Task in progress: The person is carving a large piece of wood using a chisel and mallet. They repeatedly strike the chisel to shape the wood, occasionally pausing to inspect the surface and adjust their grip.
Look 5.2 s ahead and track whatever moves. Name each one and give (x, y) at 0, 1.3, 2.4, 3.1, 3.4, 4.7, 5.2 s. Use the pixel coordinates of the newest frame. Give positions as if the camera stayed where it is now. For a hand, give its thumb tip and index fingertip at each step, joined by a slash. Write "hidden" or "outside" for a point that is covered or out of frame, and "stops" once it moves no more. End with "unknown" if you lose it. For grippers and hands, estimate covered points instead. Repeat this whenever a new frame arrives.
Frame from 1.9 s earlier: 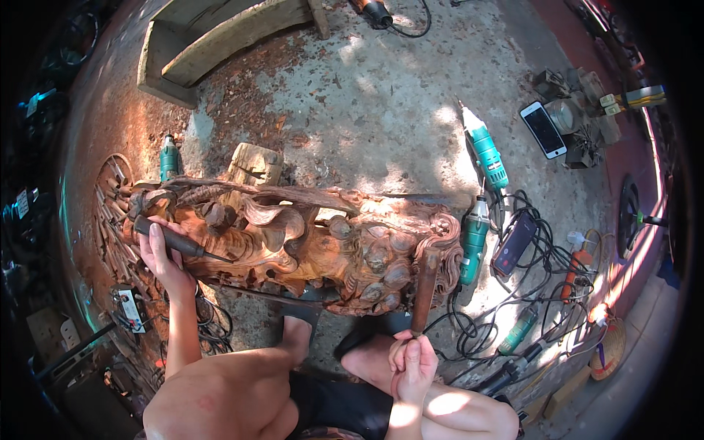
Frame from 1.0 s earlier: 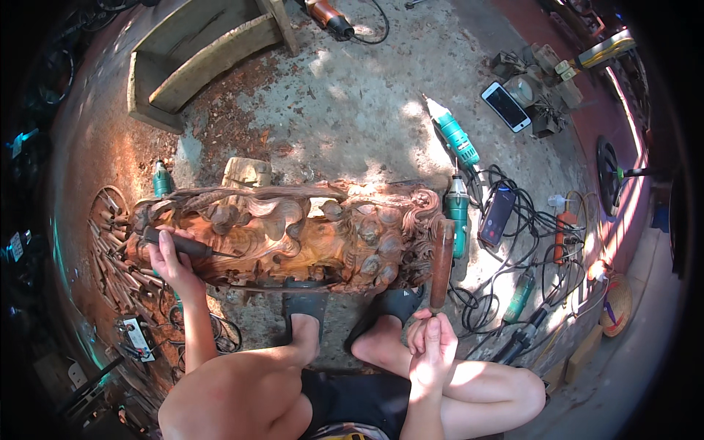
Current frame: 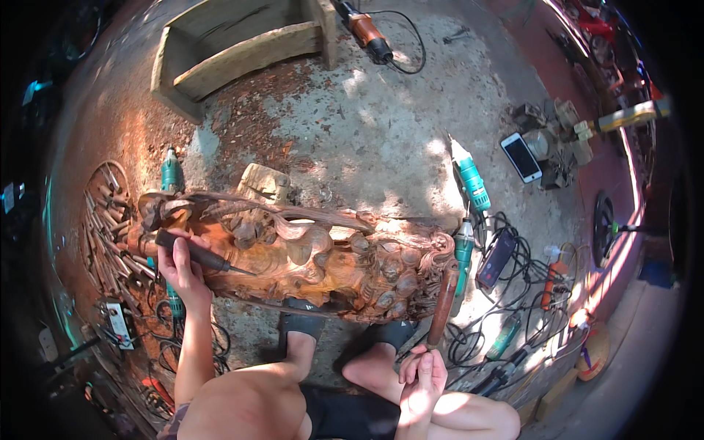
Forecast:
chisel with dark wooden handle: (205, 257) (191, 244) (194, 229) (208, 214) (232, 205) (230, 189) (243, 211)
brown club-shaped mallet: (441, 313) (452, 321) (462, 337) (464, 323) (427, 328) (508, 290) (464, 271)
left hand: (174, 238)/(181, 235) (163, 222)/(174, 224) (176, 207)/(170, 198) (187, 208)/(188, 192) (214, 196)/(211, 184) (215, 181)/(209, 164) (212, 200)/(218, 192)
right hand: (425, 353)/(409, 352) (438, 356)/(419, 356) (437, 375)/(423, 370) (435, 358)/(424, 352) (406, 365)/(395, 363) (492, 332)/(480, 330) (458, 306)/(443, 311)

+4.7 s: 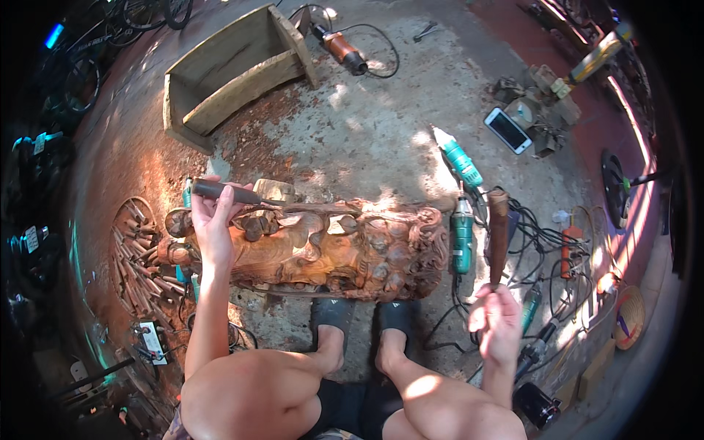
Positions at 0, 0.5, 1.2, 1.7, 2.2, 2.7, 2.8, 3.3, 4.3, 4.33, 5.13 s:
chisel with dark wooden handle: (239, 195) (250, 211) (235, 204) (230, 207) (230, 210) (234, 212) (234, 211) (237, 209) (238, 218) (238, 218) (183, 238)
brown club-shaped mallet: (498, 247) (459, 241) (461, 249) (464, 245) (464, 246) (464, 248) (465, 248) (472, 243) (466, 253) (463, 252) (460, 241)
left hand: (225, 189)/(220, 178) (225, 204)/(229, 198) (213, 204)/(217, 195) (208, 204)/(213, 195) (207, 206)/(214, 196) (207, 203)/(216, 198) (206, 204)/(216, 198) (211, 199)/(220, 194) (206, 204)/(219, 203) (202, 205)/(218, 203) (137, 244)/(158, 234)
right hand: (491, 292)/(479, 292) (457, 274)/(445, 283) (466, 284)/(458, 292) (468, 283)/(456, 289) unknown

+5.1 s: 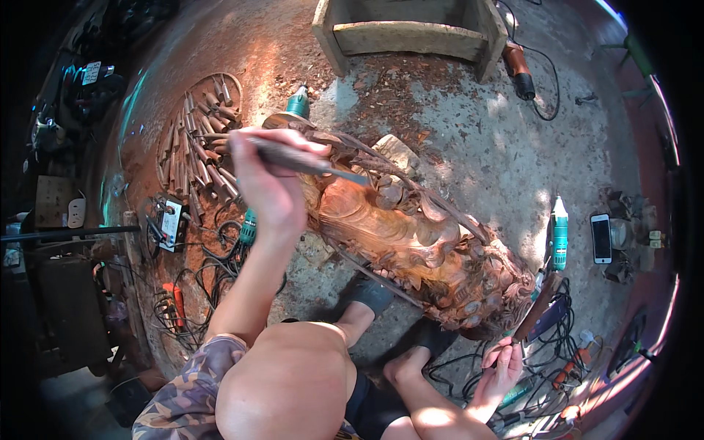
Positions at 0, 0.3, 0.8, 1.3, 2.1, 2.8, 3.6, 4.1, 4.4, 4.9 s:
chisel with dark wooden handle: (303, 161) (227, 186) (289, 218) (305, 220) (371, 220) (371, 217) (363, 216) (369, 210) (368, 208) (361, 209)
brown club-shaped mallet: (532, 316) (537, 317) (536, 321) (534, 318) (554, 355) (459, 311) (507, 358) (493, 328) (488, 377) (497, 329)
left hand: (233, 136)/(270, 139) (209, 161)/(217, 160) (307, 214)/(310, 203) (329, 222)/(322, 208) (423, 263)/(407, 256) (414, 257)/(415, 238) (408, 253)/(407, 230) (411, 255)/(411, 234) (412, 251)/(413, 233) (406, 244)/(397, 237)
right hand: (509, 347)/(498, 344) (516, 345)/(505, 341) (515, 351)/(506, 346) (509, 348)/(499, 346) (491, 377)/(500, 365) (405, 327)/(393, 332) (428, 333)/(413, 334) (425, 329)/(410, 327) (425, 331)/(413, 325) (430, 328)/(411, 330)

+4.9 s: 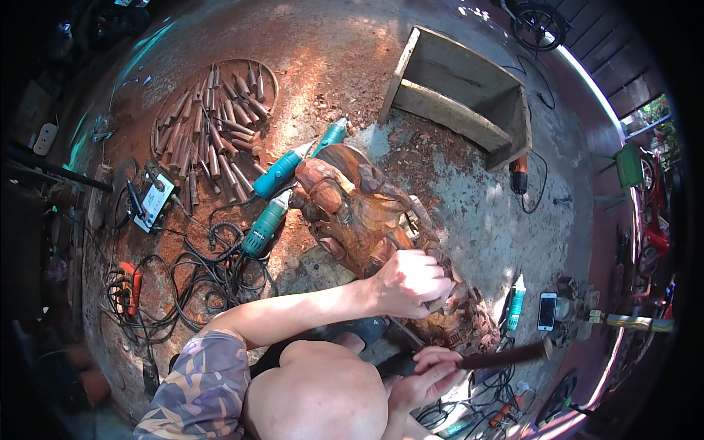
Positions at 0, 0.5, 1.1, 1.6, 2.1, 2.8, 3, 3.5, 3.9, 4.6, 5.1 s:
chisel with dark wooden handle: (408, 261) (406, 259) (400, 258) (392, 265) (392, 263) (392, 263) (391, 259) (389, 266) (392, 261) (385, 262) (399, 263)
brown club-shaped mallet: (495, 359) (439, 319) (450, 322) (458, 341) (452, 374) (438, 348) (402, 326) (439, 345) (442, 388) (421, 360) (466, 348)
left hand: (438, 295)/(436, 289) (435, 294)/(437, 288) (440, 288)/(422, 291) (428, 308)/(404, 310) (426, 297)/(406, 300) (420, 298)/(408, 296) (418, 296)/(401, 296) (424, 308)/(399, 308) (422, 298)/(404, 300) (413, 296)/(397, 296) (437, 300)/(417, 302)
right hand: (445, 359)/(427, 361) (430, 347)/(416, 352) (417, 342)/(406, 345) (428, 355)/(416, 359) (409, 350)/(398, 354) (402, 350)/(393, 349) (390, 345)/(381, 347) (408, 352)/(397, 353) (411, 359)/(397, 357) (389, 340)/(386, 343) (432, 357)/(416, 360)

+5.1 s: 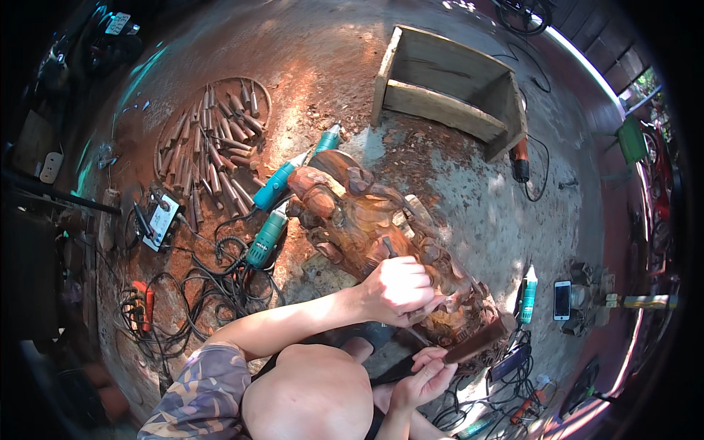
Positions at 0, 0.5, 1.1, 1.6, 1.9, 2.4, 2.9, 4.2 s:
chisel with dark wooden handle: (395, 263) (408, 254) (405, 254) (394, 261) (395, 274) (322, 229) (355, 237) (374, 241)
brown club-shaped mallet: (472, 345) (447, 313) (447, 313) (491, 346) (459, 348) (494, 375) (495, 369) (474, 352)
left hand: (437, 297)/(416, 301) (436, 288)/(437, 279) (435, 289)/(441, 276) (439, 288)/(419, 295) (425, 282)/(406, 291) (350, 222)/(337, 231) (377, 235)/(373, 228) (394, 244)/(388, 229)
right hand: (437, 357)/(421, 360) (433, 344)/(421, 349) (424, 342)/(415, 343) (453, 359)/(437, 355) (418, 347)/(409, 353) (463, 388)/(447, 390) (468, 382)/(455, 382) (454, 377)/(442, 371)

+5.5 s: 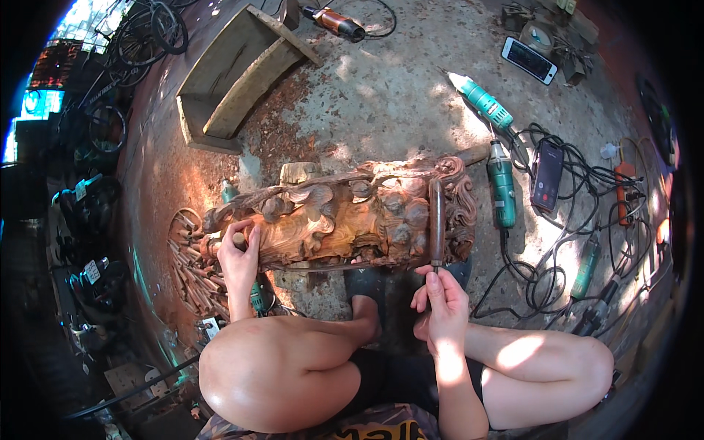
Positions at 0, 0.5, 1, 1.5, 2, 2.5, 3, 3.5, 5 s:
chisel with dark wooden handle: (240, 239) (242, 240) (246, 239) (249, 238) (251, 236) (253, 235) (257, 235) (247, 238) (239, 249)
brown club-shaped mallet: (437, 229) (439, 229) (442, 228) (447, 225) (447, 225) (446, 225) (447, 224) (432, 225) (417, 242)
right hand: (430, 272)/(415, 271) (432, 272)/(418, 270) (437, 269)/(424, 268) (442, 269)/(430, 265) unknown

